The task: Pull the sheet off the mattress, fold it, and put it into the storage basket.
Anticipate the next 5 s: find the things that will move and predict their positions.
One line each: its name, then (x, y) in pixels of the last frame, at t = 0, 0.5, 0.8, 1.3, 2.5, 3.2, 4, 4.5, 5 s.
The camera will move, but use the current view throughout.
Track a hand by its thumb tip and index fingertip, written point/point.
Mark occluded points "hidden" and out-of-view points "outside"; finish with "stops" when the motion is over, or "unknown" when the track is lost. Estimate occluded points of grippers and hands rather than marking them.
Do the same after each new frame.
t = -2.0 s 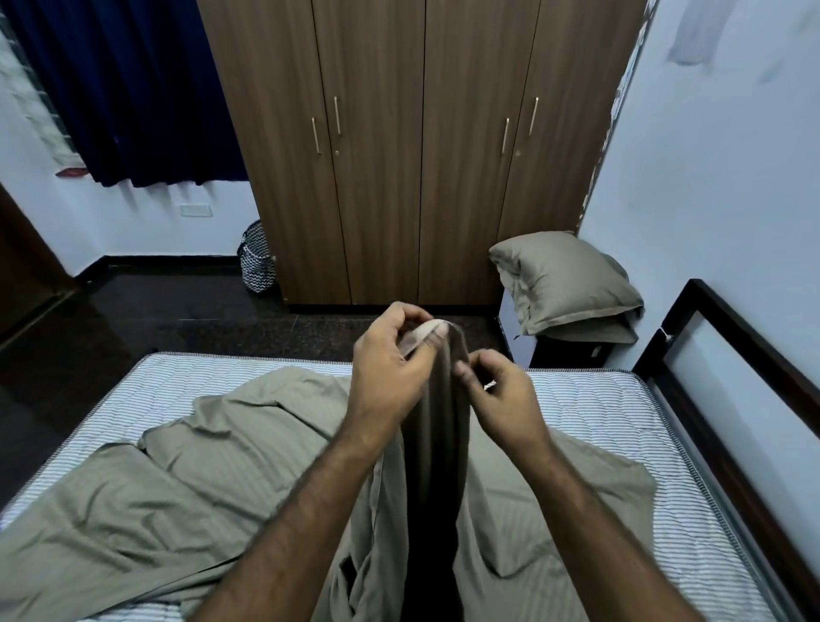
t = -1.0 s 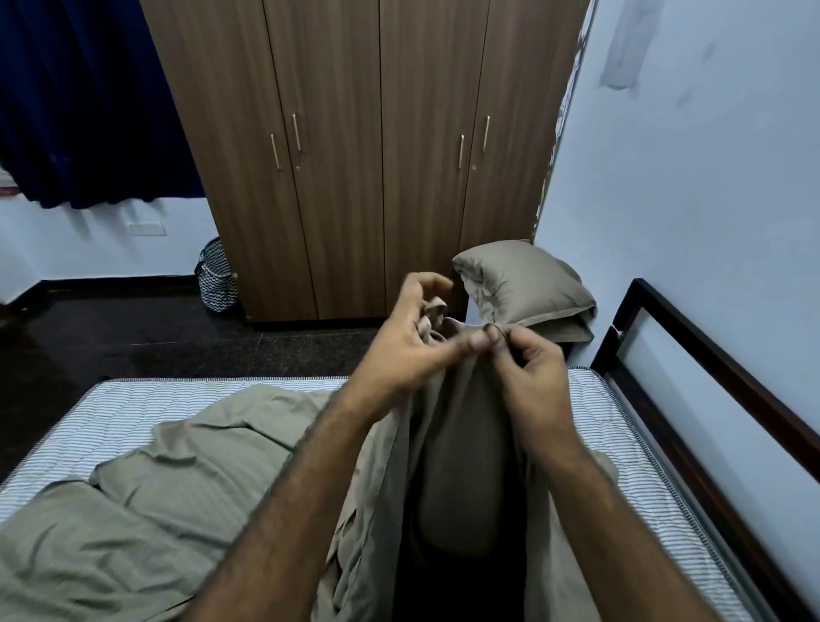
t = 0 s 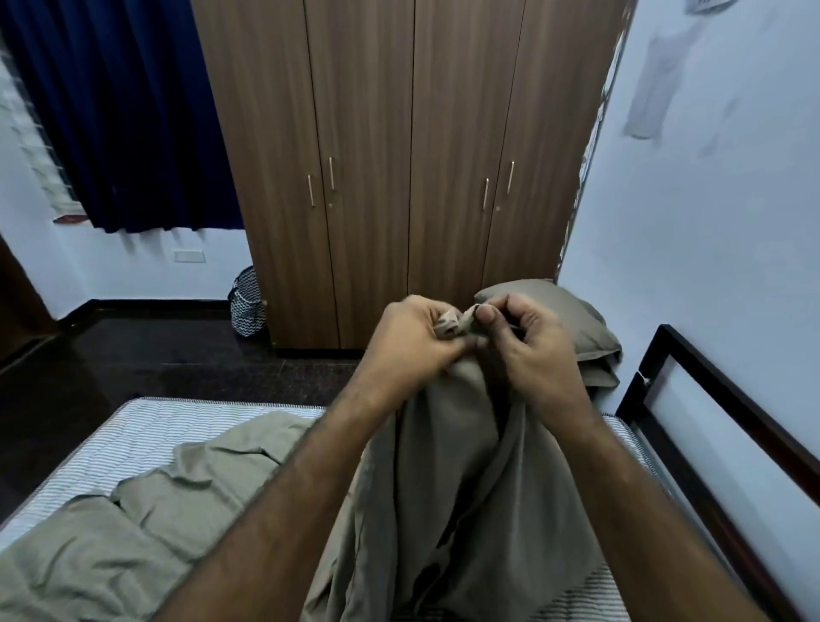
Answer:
olive-green bed sheet: (410, 481) (426, 455) (450, 466) (440, 466) (431, 475) (466, 496) (462, 489) (442, 494) (374, 488)
left hand: (486, 344)/(463, 348) (471, 254)/(484, 270) (548, 345)/(524, 323) (488, 285)/(487, 302) (463, 274)/(460, 299) (559, 309)/(547, 335) (462, 326)/(465, 344) (496, 344)/(505, 348) (520, 382)/(500, 371)
right hand: (479, 305)/(475, 322) (509, 352)/(501, 369) (526, 305)/(511, 323) (521, 349)/(516, 362) (518, 376)/(514, 392) (510, 396)/(542, 340) (528, 343)/(528, 328) (511, 355)/(515, 351) (502, 325)/(515, 317)

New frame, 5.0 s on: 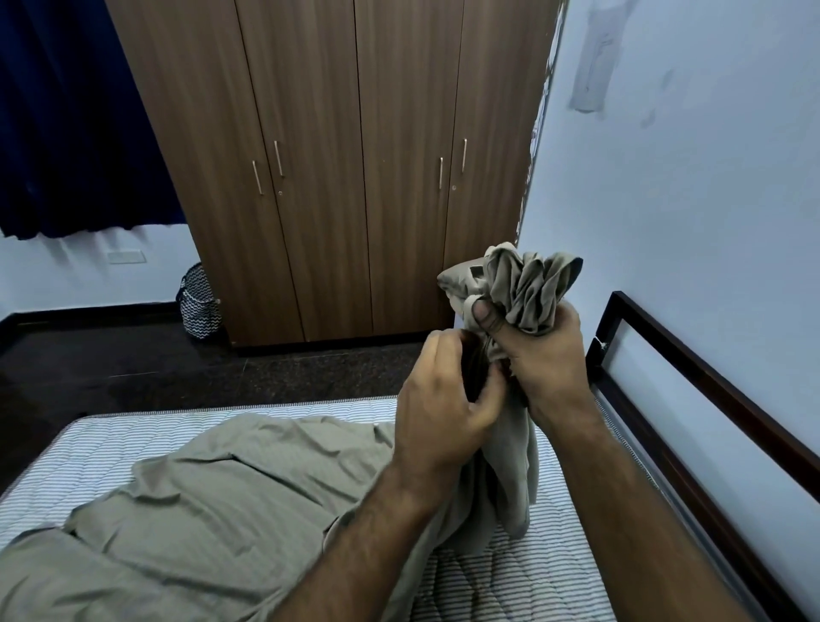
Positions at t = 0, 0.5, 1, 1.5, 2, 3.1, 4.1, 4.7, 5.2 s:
olive-green bed sheet: (359, 487) (355, 495) (375, 509) (374, 507) (367, 505) (383, 498) (381, 502) (380, 499) (379, 483)
left hand: (497, 362)/(477, 353) (438, 347)/(441, 365) (432, 320)/(449, 339) (398, 342)/(396, 357) (424, 331)/(434, 336) (445, 369)/(441, 363) (440, 349)/(443, 347) (439, 343)/(444, 330) (451, 331)/(435, 368)
right hand: (476, 307)/(487, 298) (478, 315)/(490, 301) (414, 383)/(417, 344) (451, 296)/(462, 297) (414, 365)/(418, 339) (502, 295)/(514, 301) (432, 365)/(435, 328) (432, 351)/(428, 324) (553, 242)/(558, 253)

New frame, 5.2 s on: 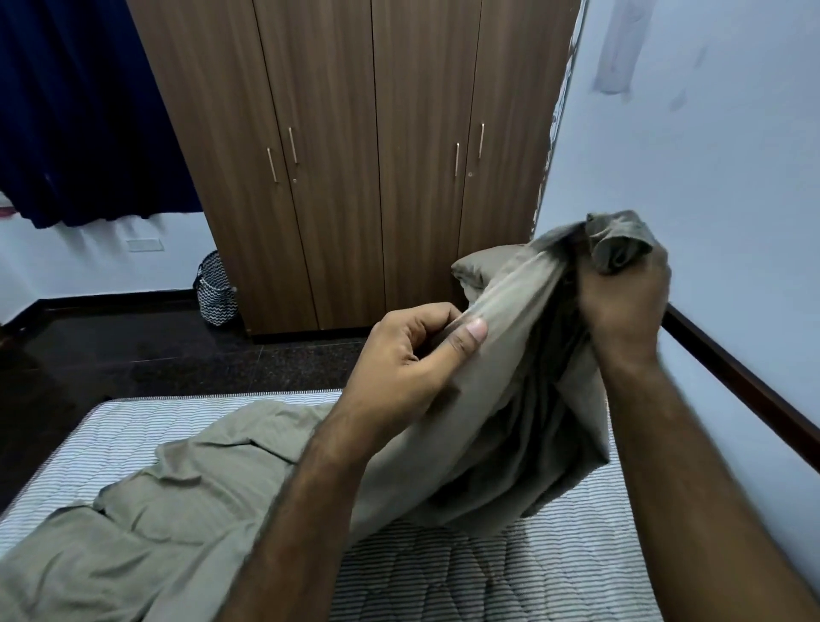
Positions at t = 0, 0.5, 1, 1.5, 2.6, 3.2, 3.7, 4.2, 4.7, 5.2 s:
olive-green bed sheet: (404, 475) (421, 482) (385, 481) (402, 489) (394, 493) (382, 487) (395, 492) (396, 485) (404, 480) (409, 481)
left hand: (481, 323)/(462, 360) (452, 339)/(426, 318) (399, 315)/(401, 337) (449, 304)/(460, 333) (444, 335)/(468, 337) (454, 344)/(450, 328) (459, 367)/(466, 359) (428, 329)/(431, 336) (478, 364)/(471, 342) (476, 323)/(468, 317)
right hand: (585, 230)/(590, 241) (490, 311)/(498, 302) (523, 288)/(532, 291) (490, 315)/(475, 300) (442, 351)/(444, 319) (470, 316)/(478, 313) (480, 307)/(490, 305) (479, 310)/(484, 304) (534, 287)/(550, 277) (502, 320)/(508, 312)

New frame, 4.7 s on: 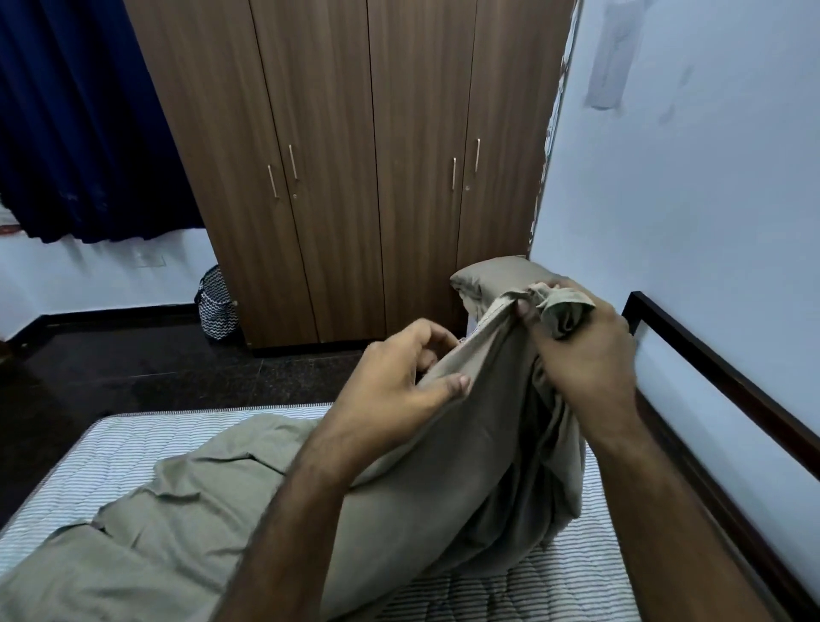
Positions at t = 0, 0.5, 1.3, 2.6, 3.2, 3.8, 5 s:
olive-green bed sheet: (397, 494) (401, 495) (400, 508) (389, 504) (388, 509) (411, 563) (399, 578)
left hand: (469, 376)/(462, 355) (465, 337)/(459, 331) (482, 377)/(456, 373) (449, 373)/(448, 379) (477, 407)/(475, 391) (507, 420)/(492, 373) (457, 419)/(448, 398)
right hand: (523, 300)/(540, 290) (493, 333)/(498, 325) (495, 322)/(493, 323) (520, 294)/(526, 299) (520, 319)/(523, 305) (460, 329)/(472, 348) (469, 407)/(471, 403)

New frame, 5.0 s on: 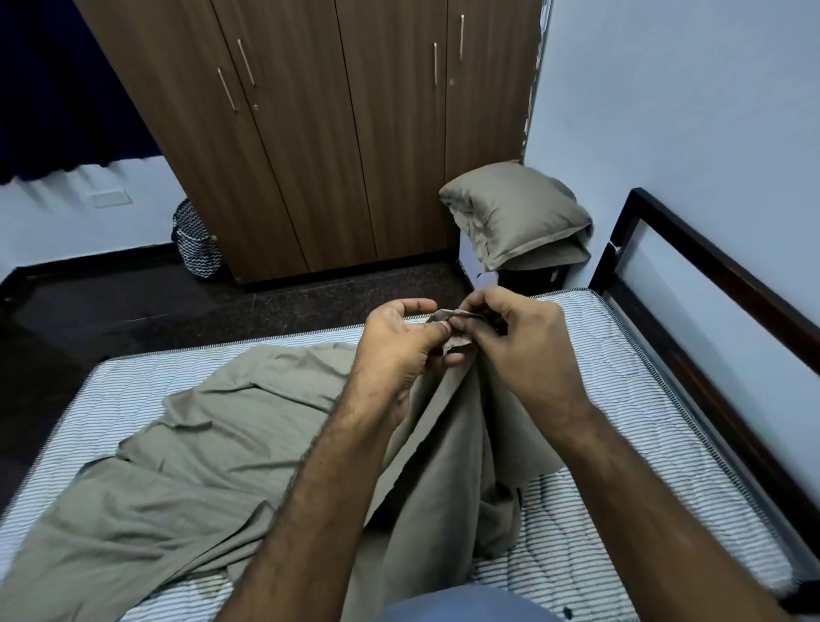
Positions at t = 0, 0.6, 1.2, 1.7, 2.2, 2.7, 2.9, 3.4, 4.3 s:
olive-green bed sheet: (397, 481) (395, 481) (381, 478) (390, 472) (400, 472) (371, 471) (359, 467) (348, 457) (330, 366)
left hand: (447, 329)/(437, 309) (438, 336)/(439, 327) (456, 338)/(466, 326) (461, 327)/(466, 320) (446, 320)/(446, 315) (417, 307)/(424, 316) (396, 269)/(405, 289) (277, 212)/(290, 238) (298, 198)/(253, 166)
right hand: (459, 316)/(461, 311) (464, 347)/(442, 330) (478, 322)/(467, 328) (482, 320)/(473, 307) (465, 332)/(450, 303) (424, 323)/(422, 296) (398, 301)/(403, 296) (324, 358)/(315, 358) (473, 117)/(459, 109)

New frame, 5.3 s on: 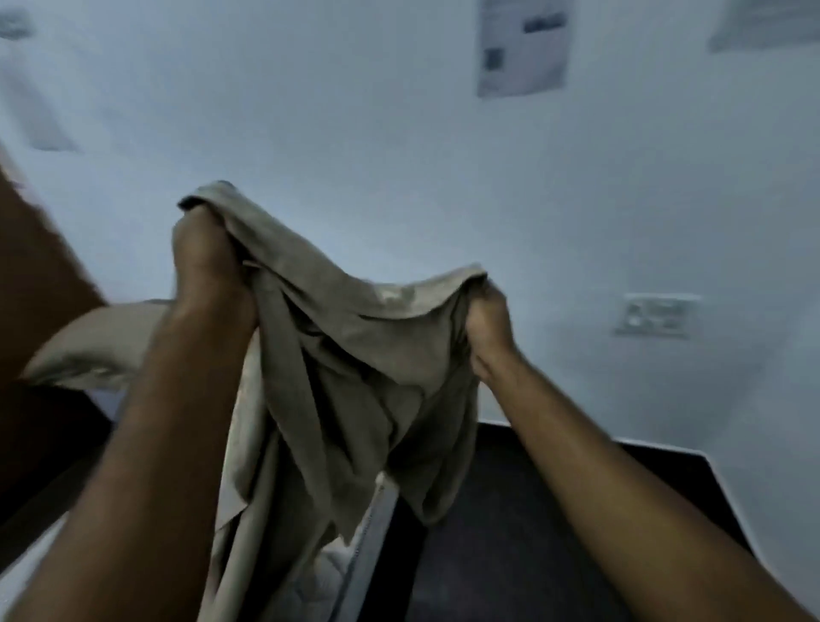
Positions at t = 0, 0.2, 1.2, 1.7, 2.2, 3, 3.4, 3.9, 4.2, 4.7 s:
olive-green bed sheet: (340, 404) (502, 403) outside outside outside outside outside outside outside outside
left hand: (220, 201)/(246, 207) (436, 203)/(434, 212) unknown
right hand: (466, 280)/(447, 284) (711, 200)/(674, 218) outside unknown

